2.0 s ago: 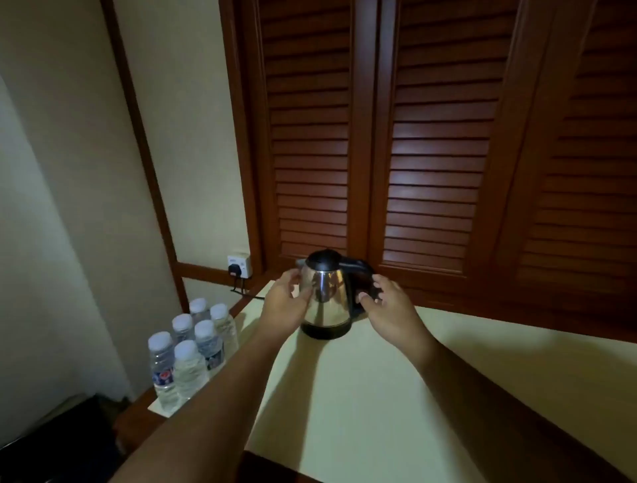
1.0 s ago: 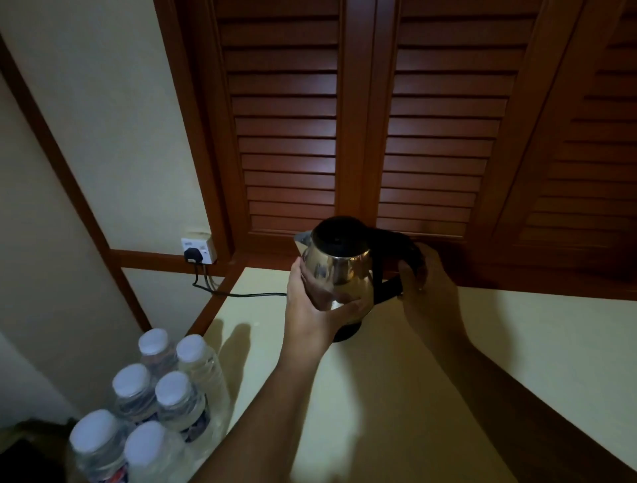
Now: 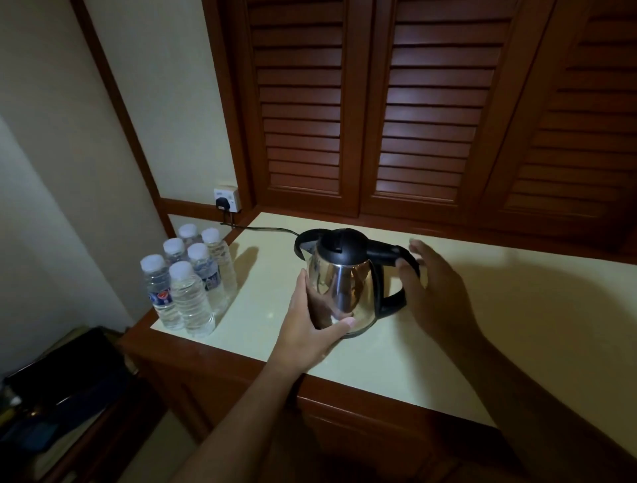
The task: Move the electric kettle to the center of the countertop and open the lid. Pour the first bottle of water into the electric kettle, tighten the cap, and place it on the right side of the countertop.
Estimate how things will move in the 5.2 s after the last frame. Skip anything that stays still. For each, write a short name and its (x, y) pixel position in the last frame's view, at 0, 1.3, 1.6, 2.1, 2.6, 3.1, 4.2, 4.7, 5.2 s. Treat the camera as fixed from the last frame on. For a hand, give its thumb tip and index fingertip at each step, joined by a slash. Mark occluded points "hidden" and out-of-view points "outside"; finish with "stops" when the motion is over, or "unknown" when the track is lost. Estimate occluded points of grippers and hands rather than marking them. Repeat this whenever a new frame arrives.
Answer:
clear unlabelled water bottle: (192, 301) (192, 301) (192, 301) (192, 301) (197, 302) (207, 300) (341, 318) (301, 298) (297, 255)
white bottle cap: (180, 270) (180, 270) (180, 270) (180, 270) (177, 270) (189, 267) (389, 290) (390, 345) (380, 351)
left hand: (357, 322)/(319, 266) (357, 324)/(315, 267) (353, 318)/(325, 273) (281, 323)/(265, 292) (161, 316)/(155, 291) (192, 325)/(165, 290) (332, 343)/(341, 303) (304, 320)/(306, 290) (295, 281)/(296, 246)
right hand: (401, 262)/(409, 242) (425, 271)/(423, 258) (374, 312)/(384, 285) (318, 336)/(315, 310) (171, 278)/(177, 258) (165, 275)/(187, 269) (394, 290)/(373, 284) (385, 354)/(382, 356) (366, 357)/(408, 331)

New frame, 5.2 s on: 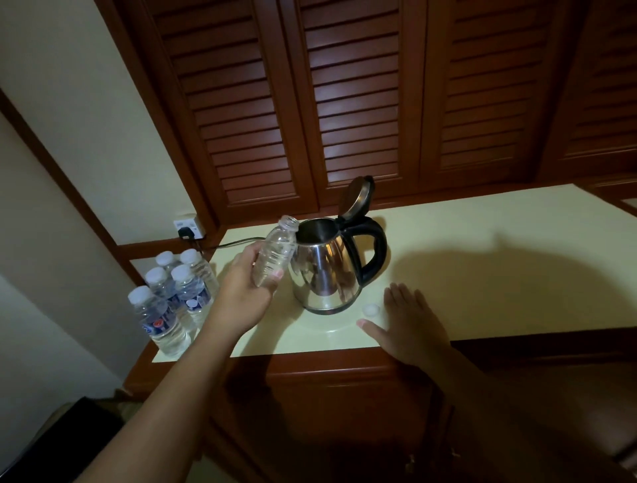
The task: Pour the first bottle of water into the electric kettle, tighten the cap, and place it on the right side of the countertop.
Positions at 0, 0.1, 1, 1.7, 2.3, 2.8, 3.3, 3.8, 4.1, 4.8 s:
clear unlabelled water bottle: (276, 252) (276, 247) (277, 219) (280, 211) (274, 229) (320, 366) (352, 390) (393, 386) (443, 355) (608, 190)
white bottle cap: (370, 311) (370, 311) (370, 311) (370, 311) (374, 308) (369, 344) (402, 368) (455, 365) (507, 336) outside
left hand: (282, 269)/(273, 240) (277, 264)/(270, 237) (254, 236)/(277, 194) (256, 233)/(286, 192) (275, 239)/(263, 204) (324, 379)/(323, 344) (340, 377)/(353, 361) (384, 368)/(402, 394) (429, 345)/(450, 387) (596, 214)/(577, 195)
right hand: (361, 318)/(390, 288) (362, 319)/(389, 286) (363, 318)/(384, 285) (368, 313)/(379, 287) (374, 310)/(374, 300) (374, 350)/(371, 330) (409, 375)/(397, 342) (456, 374)/(444, 346) (493, 351)/(483, 330) (633, 157)/(618, 174)

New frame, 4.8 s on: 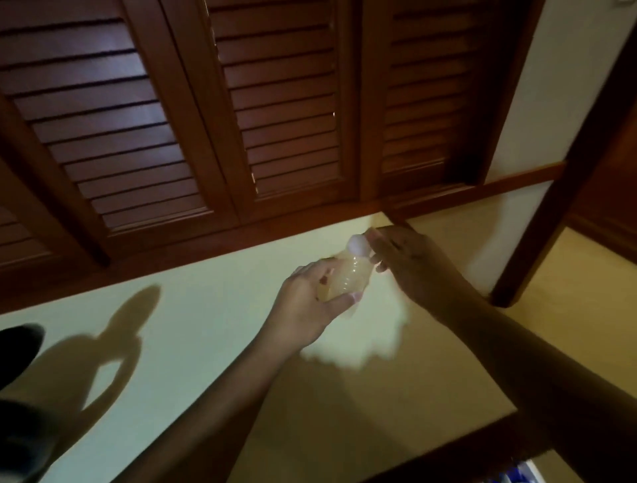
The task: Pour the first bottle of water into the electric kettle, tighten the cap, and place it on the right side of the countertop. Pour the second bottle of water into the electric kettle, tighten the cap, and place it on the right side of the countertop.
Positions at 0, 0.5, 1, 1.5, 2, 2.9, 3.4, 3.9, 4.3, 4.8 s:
clear unlabelled water bottle: (347, 279) (372, 209) (374, 196) (381, 196) stops
white bottle cap: (359, 245) (382, 170) (390, 161) (392, 157) hidden hidden hidden hidden hidden hidden
left hand: (355, 295)/(342, 263) (390, 207)/(372, 196) (392, 202)/(374, 196) (328, 263)/(332, 246) (87, 476)/(79, 432) outside outside outside outside outside
right hand: (369, 233)/(362, 251) (395, 238)/(393, 233) (394, 240)/(394, 230) (351, 262)/(346, 244) (122, 460)/(102, 423) outside outside outside outside outside

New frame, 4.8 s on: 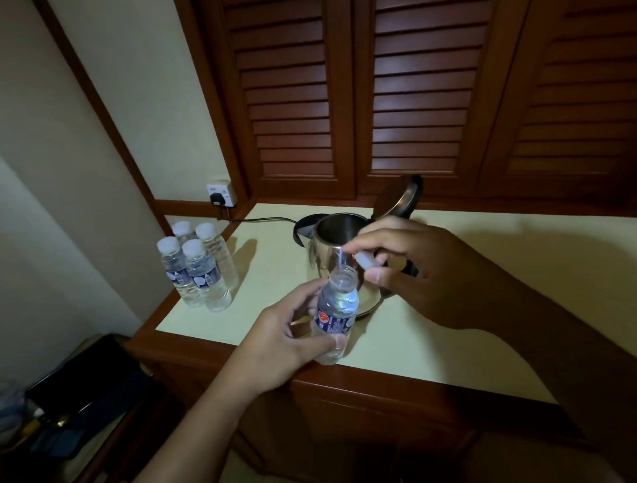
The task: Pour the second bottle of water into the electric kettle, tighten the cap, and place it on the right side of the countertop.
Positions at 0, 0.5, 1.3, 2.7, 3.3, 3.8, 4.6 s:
water bottle with blue and red label: (335, 316) (317, 291) (305, 226) (300, 193) (294, 215) (326, 334) (337, 347)
white bottle cap: (366, 261) (393, 327) (388, 329) (388, 329) (388, 330) (371, 312) (395, 312)
left hand: (339, 341)/(334, 283) (322, 305)/(308, 263) (297, 233)/(307, 189) (282, 223)/(319, 187) (295, 224)/(298, 176) (326, 345)/(325, 302) (331, 324)/(348, 327)
right hand: (369, 268)/(345, 252) (382, 331)/(394, 334) (373, 337)/(405, 297) (374, 334)/(404, 295) (379, 337)/(385, 319) (365, 332)/(365, 302) (406, 324)/(391, 291)

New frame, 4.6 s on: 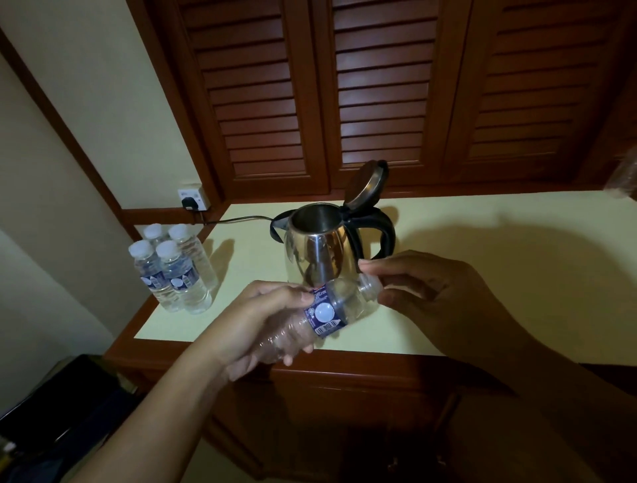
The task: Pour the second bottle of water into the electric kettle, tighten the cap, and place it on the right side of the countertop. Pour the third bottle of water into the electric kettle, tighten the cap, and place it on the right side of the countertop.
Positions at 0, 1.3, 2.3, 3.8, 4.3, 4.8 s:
water bottle with blue and red label: (317, 318) outside outside hidden hidden hidden
white bottle cap: (370, 286) outside outside hidden hidden hidden
white bottle cap: (167, 249) (167, 249) (167, 249) (167, 249) (168, 247) (183, 253)
left hand: (312, 303)/(329, 307) (578, 239)/(581, 206) (615, 186)/(593, 172) (254, 351)/(240, 326) (206, 284)/(172, 284) (216, 288)/(190, 281)
right hand: (382, 295)/(365, 266) (620, 168)/(600, 170) outside/(627, 205) (300, 347)/(283, 330) (234, 345)/(241, 307) (246, 315)/(242, 292)

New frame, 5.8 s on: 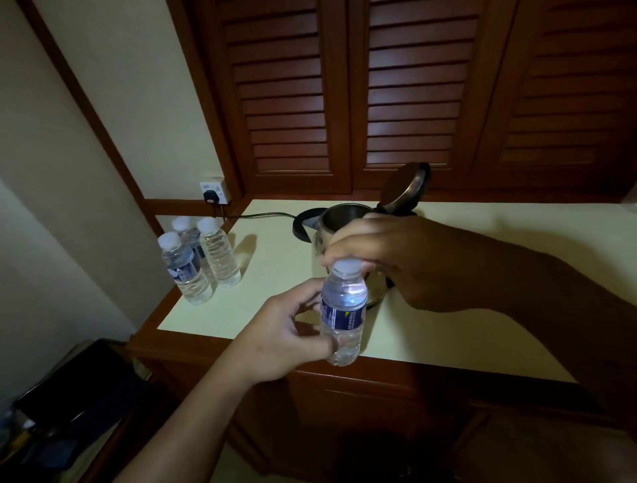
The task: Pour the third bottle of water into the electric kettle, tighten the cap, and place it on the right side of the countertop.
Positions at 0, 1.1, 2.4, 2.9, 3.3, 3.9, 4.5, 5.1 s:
water bottle with blue label: (343, 313) (322, 281) (308, 203) (307, 194) (311, 189) (299, 216) (325, 337) (340, 382)
white bottle cap: (346, 266) (405, 316) (403, 311) (403, 311) (403, 311) (408, 305) (378, 330) (398, 338)
left hand: (341, 337)/(349, 289) (327, 305)/(325, 268) (302, 215)/(307, 186) (305, 199)/(291, 159) (314, 191)/(291, 147) (301, 218)/(264, 198) (306, 346)/(297, 318) (337, 355)/(353, 385)
right hand: (384, 271)/(322, 261) (396, 322)/(403, 322) (391, 316)/(419, 282) (391, 314)/(417, 279) (396, 313)/(410, 282) (400, 323)/(405, 298) (371, 346)/(372, 313) (400, 356)/(385, 315)

